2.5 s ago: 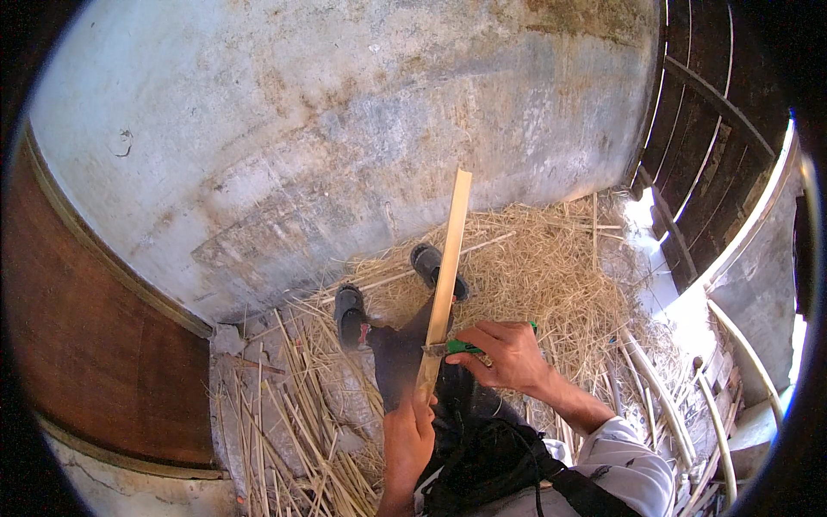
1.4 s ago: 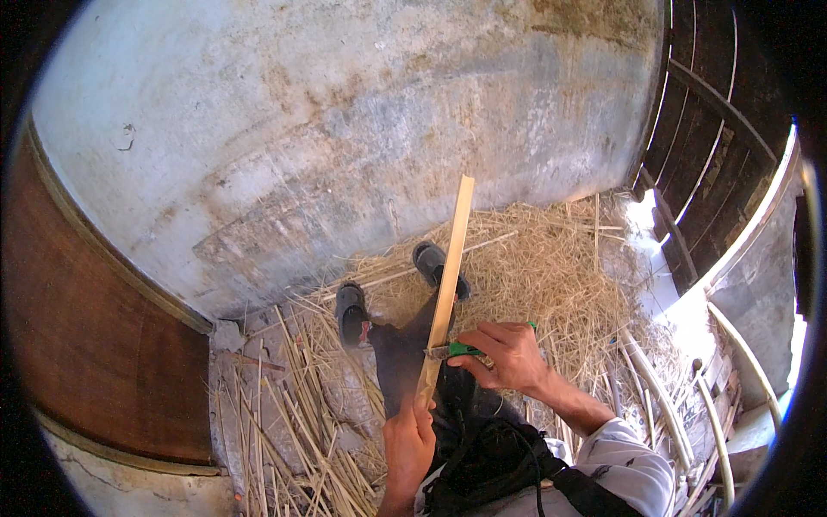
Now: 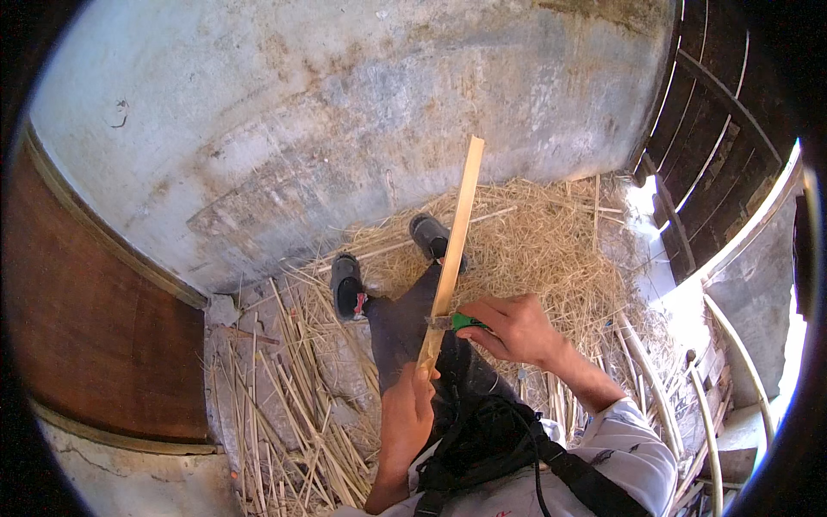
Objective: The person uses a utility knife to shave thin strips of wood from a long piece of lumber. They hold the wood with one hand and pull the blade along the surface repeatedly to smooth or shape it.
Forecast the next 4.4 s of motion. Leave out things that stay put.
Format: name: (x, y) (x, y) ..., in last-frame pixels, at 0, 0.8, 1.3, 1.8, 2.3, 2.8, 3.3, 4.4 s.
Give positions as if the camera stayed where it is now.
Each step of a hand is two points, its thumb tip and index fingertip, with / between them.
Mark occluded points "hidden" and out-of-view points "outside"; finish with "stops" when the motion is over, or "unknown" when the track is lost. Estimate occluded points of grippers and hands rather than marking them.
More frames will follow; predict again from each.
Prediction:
long flat bamboo strip: (452, 258) (454, 272) (437, 283) (455, 260) (453, 263) (457, 303) (461, 319) (449, 284)
green utility knife: (467, 322) (471, 322) (515, 271) (465, 336) (466, 328) (499, 255) (526, 236) (460, 342)
left hand: (422, 369)/(429, 374) (421, 378)/(433, 385) (410, 384)/(426, 385) (427, 378)/(433, 367) (425, 380)/(430, 370) (425, 399)/(428, 397) (425, 403)/(430, 402) (418, 388)/(415, 388)
right hand: (462, 338)/(466, 314) (460, 335)/(465, 315) (505, 278)/(509, 266) (457, 351)/(463, 329) (459, 341)/(466, 319) (490, 263)/(495, 248) (525, 238)/(525, 241) (452, 355)/(460, 336)

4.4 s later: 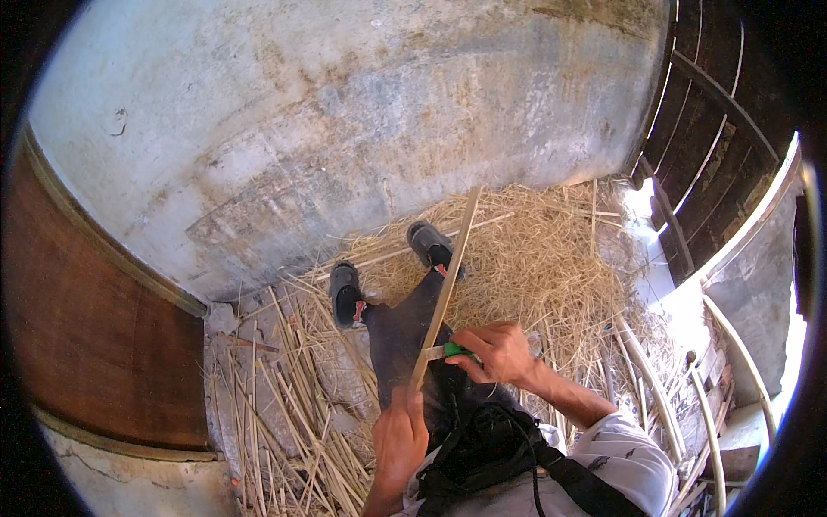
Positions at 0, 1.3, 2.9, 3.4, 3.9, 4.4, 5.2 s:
long flat bamboo strip: (446, 291) (443, 281) (445, 314) (437, 312) (450, 314) (434, 324) (448, 315)
green utility knife: (457, 349) (460, 347) (492, 275) (492, 277) (488, 312) (529, 268) (491, 282)
left hand: (416, 394)/(413, 394) (421, 381)/(410, 375) (410, 394)/(435, 405) (400, 395)/(423, 399) (410, 396)/(429, 404) (399, 396)/(415, 408) (406, 399)/(423, 409)
right hand: (449, 362)/(457, 343) (450, 359)/(453, 339) (480, 270)/(466, 269) (476, 285)/(476, 265) (493, 323)/(489, 306) (524, 277)/(523, 264) (482, 295)/(487, 279)

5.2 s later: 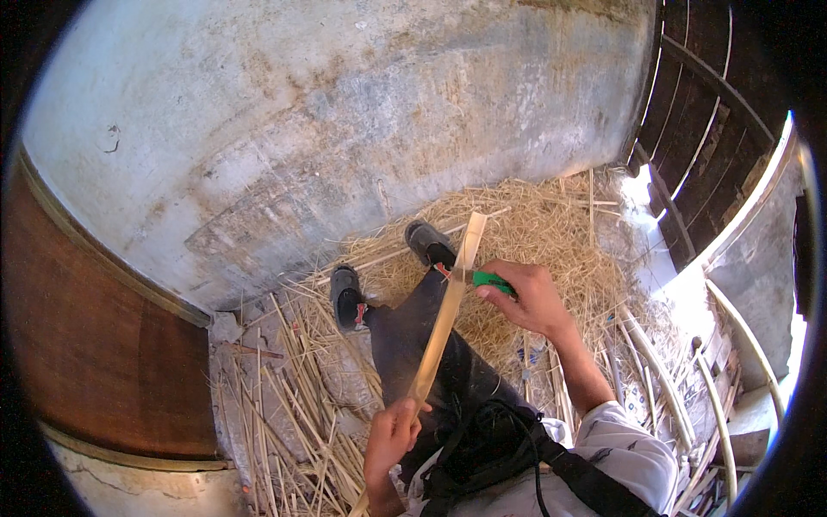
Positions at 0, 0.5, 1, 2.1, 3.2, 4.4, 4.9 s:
long flat bamboo strip: (447, 314) (447, 287) (448, 303) (419, 321) (457, 331) stops
green utility knife: (487, 279) (466, 317) (483, 278) (543, 238) (500, 287) (510, 291) (510, 292)
left hand: (408, 400)/(427, 409) (413, 391)/(426, 406) (419, 401)/(425, 415) (396, 404)/(410, 418) (441, 374)/(452, 377) (437, 381)/(452, 401) (436, 386)/(451, 402)
right hand: (478, 293)/(483, 277) (459, 334)/(469, 316) (473, 292)/(480, 271) (525, 242)/(527, 237) (472, 294)/(469, 303) (479, 314)/(468, 295) (480, 316)/(468, 299)

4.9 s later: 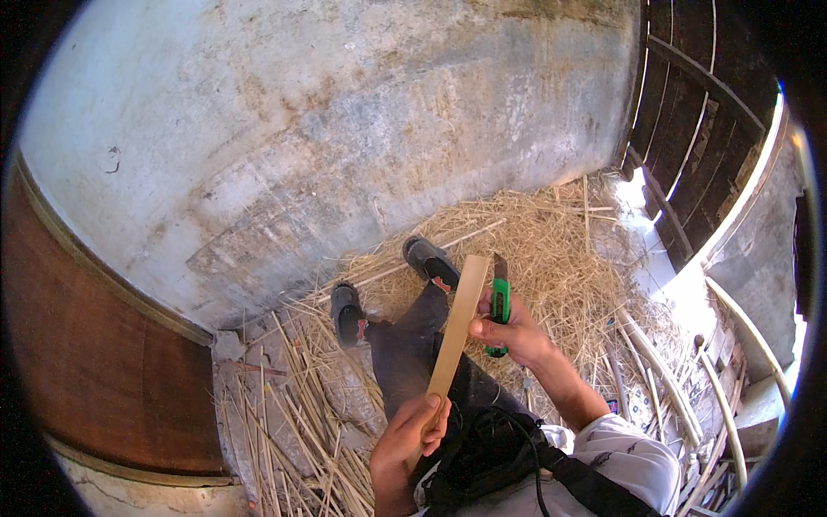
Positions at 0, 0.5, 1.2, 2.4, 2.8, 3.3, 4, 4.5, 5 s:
long flat bamboo strip: (454, 343) (455, 347) (448, 347) (439, 333) (459, 358) (452, 348) (465, 350) (429, 318) (437, 294)
green utility knife: (500, 302) (532, 272) (545, 263) (466, 326) (524, 242) (494, 293) (525, 268) (490, 286) (450, 345)
left hand: (433, 396)/(449, 412) (434, 399)/(445, 416) (428, 398)/(438, 417) (427, 390)/(427, 396) (441, 414)/(438, 419) (439, 399)/(439, 398) (433, 429)/(422, 402) (410, 393)/(412, 402) (420, 388)/(417, 395)
right hand: (471, 327)/(460, 310) (498, 272)/(493, 268) (516, 255)/(511, 251) (457, 339)/(464, 319) (514, 245)/(519, 241) (476, 292)/(465, 302) (508, 257)/(505, 270) (488, 292)/(479, 289) (445, 358)/(447, 339)

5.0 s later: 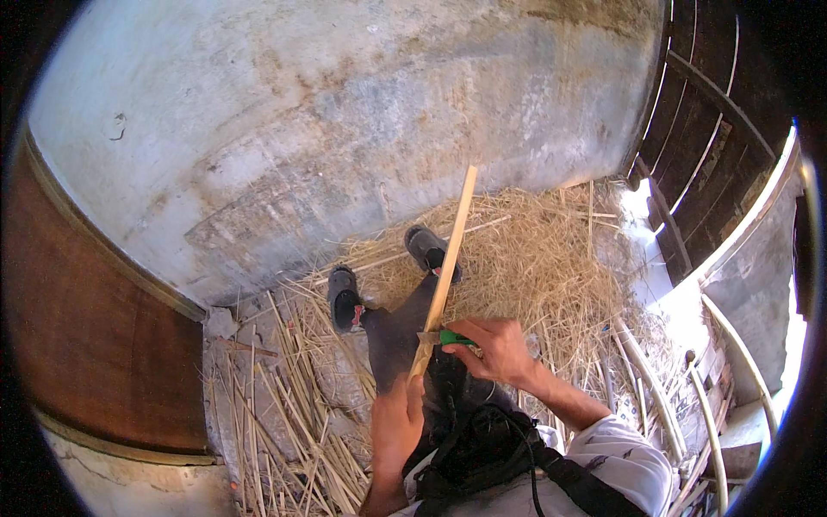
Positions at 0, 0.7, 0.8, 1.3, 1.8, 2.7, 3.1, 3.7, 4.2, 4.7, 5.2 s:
long flat bamboo strip: (443, 284) (444, 309) (445, 318) (429, 312) (443, 278) (446, 302) (440, 321) (437, 339) (449, 312) (448, 312) (459, 331)
green utility knife: (454, 337) (482, 280) (490, 263) (516, 251) (453, 348) (483, 290) (489, 268) (562, 211) (524, 247) stops
left hand: (419, 379)/(415, 386) (416, 401)/(410, 409) (415, 407)/(410, 413) (403, 403)/(409, 408) (410, 386)/(415, 398) (416, 411)/(416, 408) (409, 415)/(409, 425) (403, 426)/(401, 437) (416, 403)/(406, 407) (417, 405)/(405, 409) (412, 411)/(415, 427)
right hand: (447, 350)/(450, 330) (472, 291)/(476, 274) (482, 269)/(486, 257) (512, 258)/(515, 250) (446, 362)/(451, 342) (473, 301)/(481, 284) (479, 273)/(488, 261) (555, 214)/(554, 216) (495, 253)/(493, 242) (489, 253)/(488, 250) (502, 252)/(505, 259)

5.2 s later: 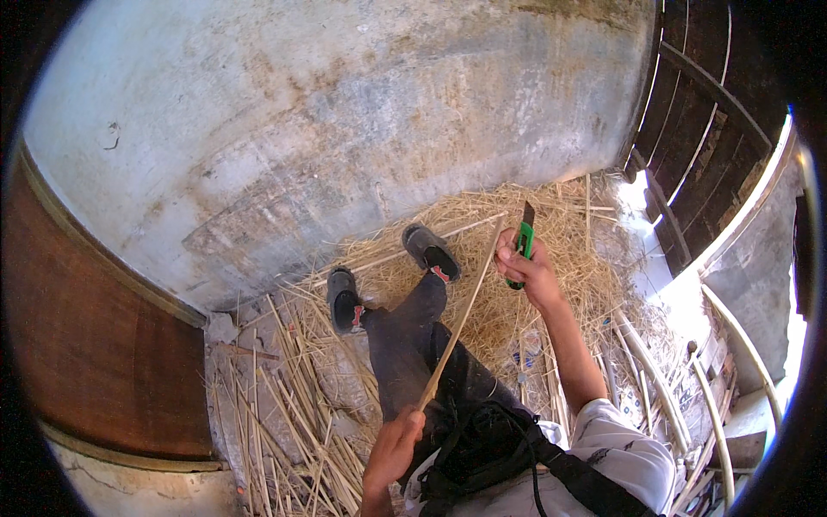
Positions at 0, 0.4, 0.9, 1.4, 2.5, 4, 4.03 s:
long flat bamboo strip: (459, 330) (473, 328) (476, 335) (499, 343) (436, 309) (456, 340) (456, 340)
green utility knife: (522, 243) (541, 239) (554, 236) (580, 232) (460, 312) (510, 258) (512, 258)
left hand: (414, 411)/(418, 427) (414, 410)/(417, 431) (418, 419)/(413, 431) (417, 425)/(417, 445) (395, 398)/(419, 422) (406, 410)/(419, 413) (406, 407)/(415, 406)
right hand: (500, 249)/(502, 256) (539, 237)/(534, 239) (545, 234)/(542, 239) (580, 217)/(581, 217) (456, 325)/(459, 305) (484, 256)/(487, 271) (485, 258)/(485, 272)

